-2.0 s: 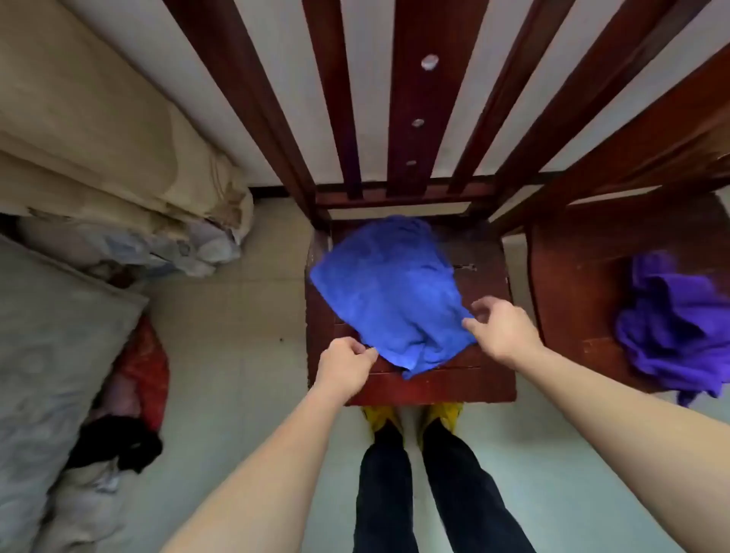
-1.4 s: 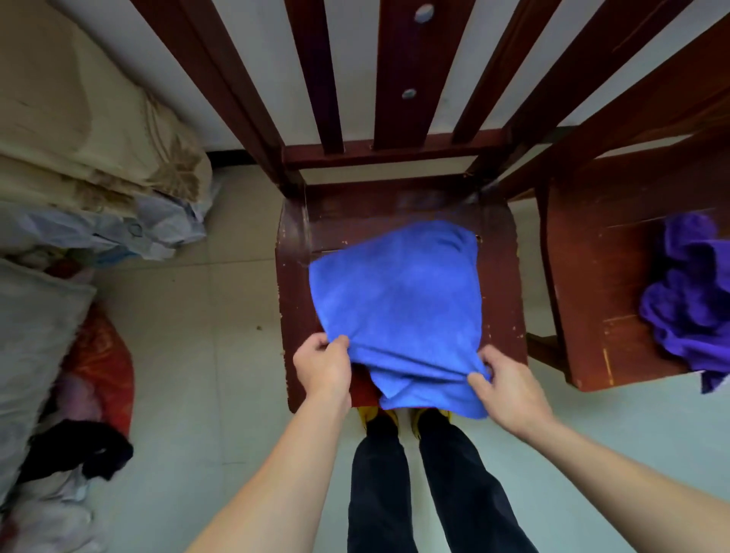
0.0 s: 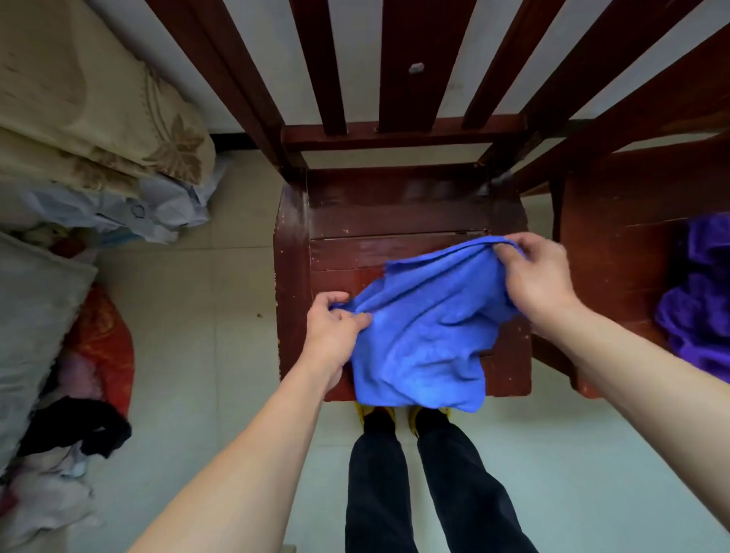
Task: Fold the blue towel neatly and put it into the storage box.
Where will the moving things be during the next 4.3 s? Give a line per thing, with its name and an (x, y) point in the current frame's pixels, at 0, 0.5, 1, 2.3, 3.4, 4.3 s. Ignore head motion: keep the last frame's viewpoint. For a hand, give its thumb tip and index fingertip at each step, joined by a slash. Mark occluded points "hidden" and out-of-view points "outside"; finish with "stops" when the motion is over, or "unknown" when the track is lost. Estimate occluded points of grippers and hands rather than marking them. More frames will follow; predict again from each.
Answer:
blue towel: (431, 325) (455, 323) (422, 263) (414, 270) (406, 302) (395, 278)
left hand: (373, 318)/(352, 301) (360, 358)/(351, 357) (311, 171)/(308, 172) (369, 317)/(356, 320) (316, 254)/(305, 264) (301, 218)/(270, 235)
right hand: (496, 245)/(490, 251) (575, 251)/(555, 268) (545, 232)/(546, 267) (479, 287)/(491, 288) (521, 249)/(530, 245) (505, 208)/(527, 216)

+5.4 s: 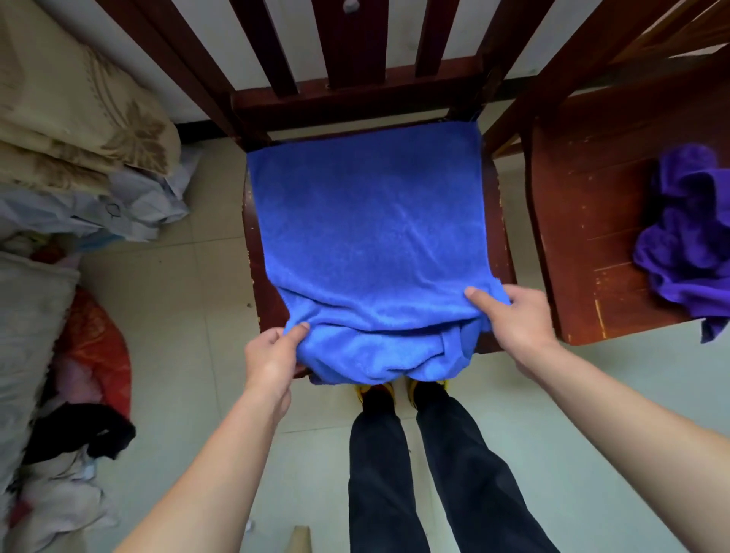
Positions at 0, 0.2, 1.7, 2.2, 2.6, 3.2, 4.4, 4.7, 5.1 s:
blue towel: (373, 253) (369, 250) (364, 228) (392, 315) (421, 446) (430, 507) (386, 272) (385, 252) (381, 251)
left hand: (305, 328)/(299, 341) (275, 260)/(263, 274) (319, 318)/(309, 331) (279, 421)/(266, 414) outside outside (236, 203)/(244, 219) (253, 172)/(263, 174) (262, 178)/(247, 180)
right hand: (468, 292)/(487, 318) (470, 195)/(477, 224) (488, 249)/(489, 268) (511, 355)/(514, 364) (551, 509)/(570, 526) outside (507, 137)/(508, 159) (474, 126)/(475, 144) (464, 128)/(480, 138)

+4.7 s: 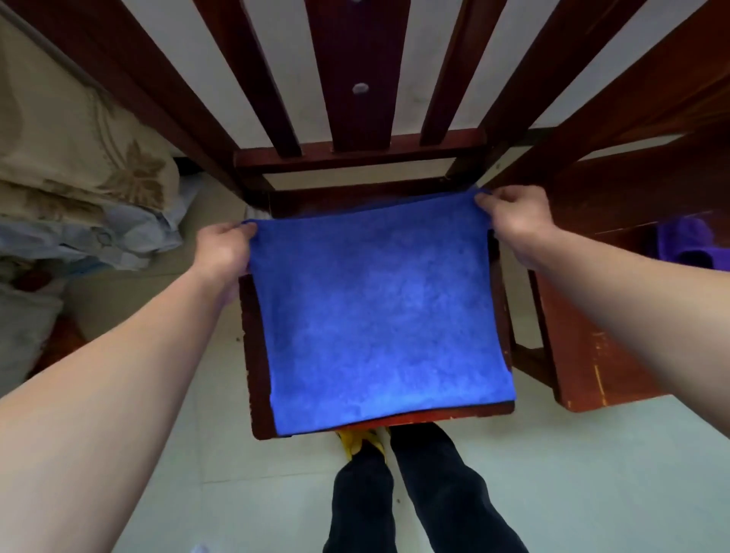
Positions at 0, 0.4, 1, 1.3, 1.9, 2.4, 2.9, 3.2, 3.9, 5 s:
blue towel: (382, 310) (379, 307) (376, 308) (377, 300) (378, 314) (382, 322) (400, 395) (415, 468) (395, 391) (391, 371)
left hand: (251, 225)/(261, 227) (260, 229)/(244, 230) (285, 385)/(282, 401) (273, 309)/(272, 327) (283, 444)/(284, 445) (319, 463)/(314, 467) (297, 525)/(285, 537) outside (260, 358)/(272, 357) (306, 444)/(293, 456)
right hand: (476, 189)/(476, 207) (465, 189)/(480, 197) (496, 355)/(505, 369) (498, 273)/(503, 289) (509, 394)/(523, 407) (495, 432)/(498, 431) (530, 494)/(542, 495) (574, 540)/(593, 529) (511, 307)/(509, 319) (507, 394)/(503, 399)

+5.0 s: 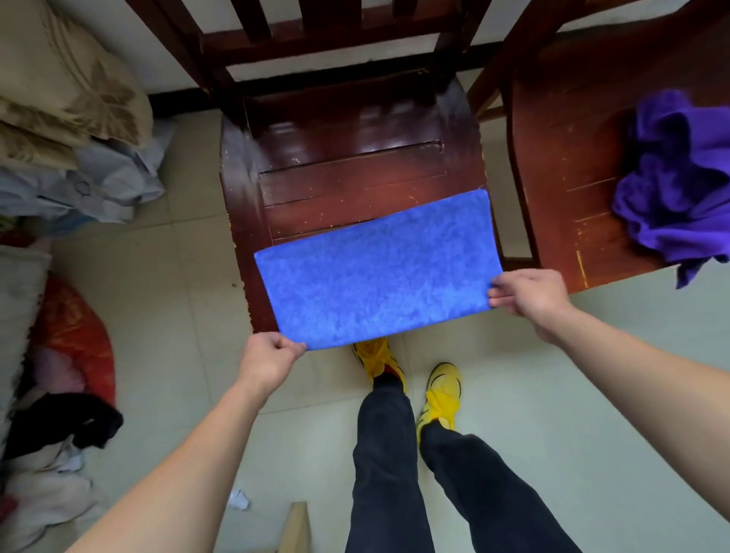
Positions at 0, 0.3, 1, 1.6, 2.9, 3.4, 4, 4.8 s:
blue towel: (382, 271) (385, 273) (428, 238) (387, 236) (368, 240) (372, 239) (400, 240) (406, 252)
left hand: (307, 345)/(295, 354) (304, 314)/(284, 326) (315, 266)/(294, 249) (316, 280)/(305, 220) (347, 283)/(347, 208) (361, 253)/(357, 215) (371, 204)/(359, 190) (377, 250)/(378, 222)
right hand: (494, 282)/(490, 287) (464, 246)/(490, 240) (522, 224)/(535, 227) (413, 224)/(429, 182) (416, 292)/(410, 288) (393, 274)/(420, 267) (452, 287)/(453, 262) (421, 294)/(421, 282)

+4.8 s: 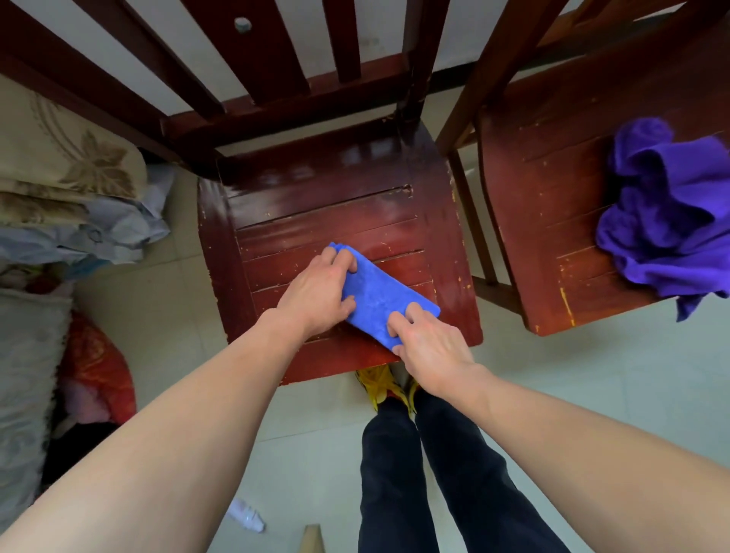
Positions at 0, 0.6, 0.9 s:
blue towel: (379, 299) (381, 351) (443, 456)
left hand: (349, 300)/(350, 271) (341, 338)/(349, 316) (371, 438)/(398, 414)
right hand: (395, 341)/(396, 328) (416, 371)/(414, 341) (492, 505)/(488, 462)

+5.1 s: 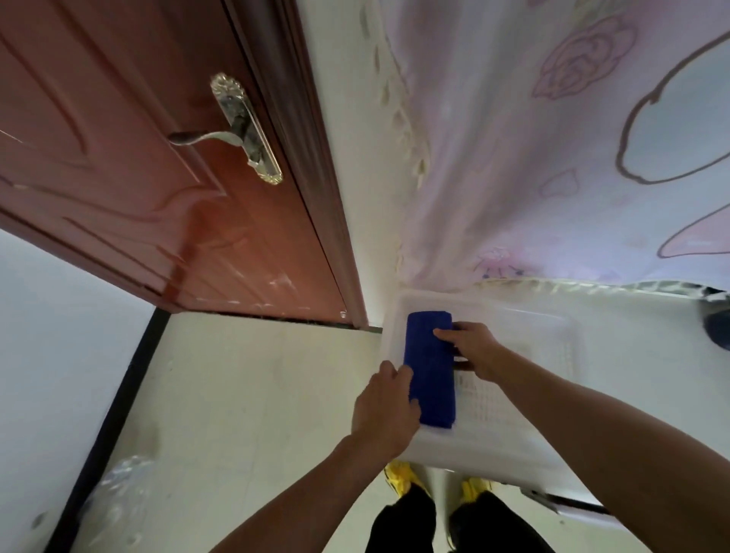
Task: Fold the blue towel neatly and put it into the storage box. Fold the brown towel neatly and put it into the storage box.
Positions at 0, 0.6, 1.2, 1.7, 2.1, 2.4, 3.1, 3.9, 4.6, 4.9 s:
blue towel: (430, 368) (426, 366) (432, 386) (486, 485) hidden hidden hidden hidden hidden hidden
left hand: (417, 391)/(409, 369) (438, 419)/(433, 409) (417, 446)/(407, 426) outside unknown
right hand: (433, 333)/(437, 333) (427, 334)/(417, 321) (423, 327)/(413, 317) outside outside unknown

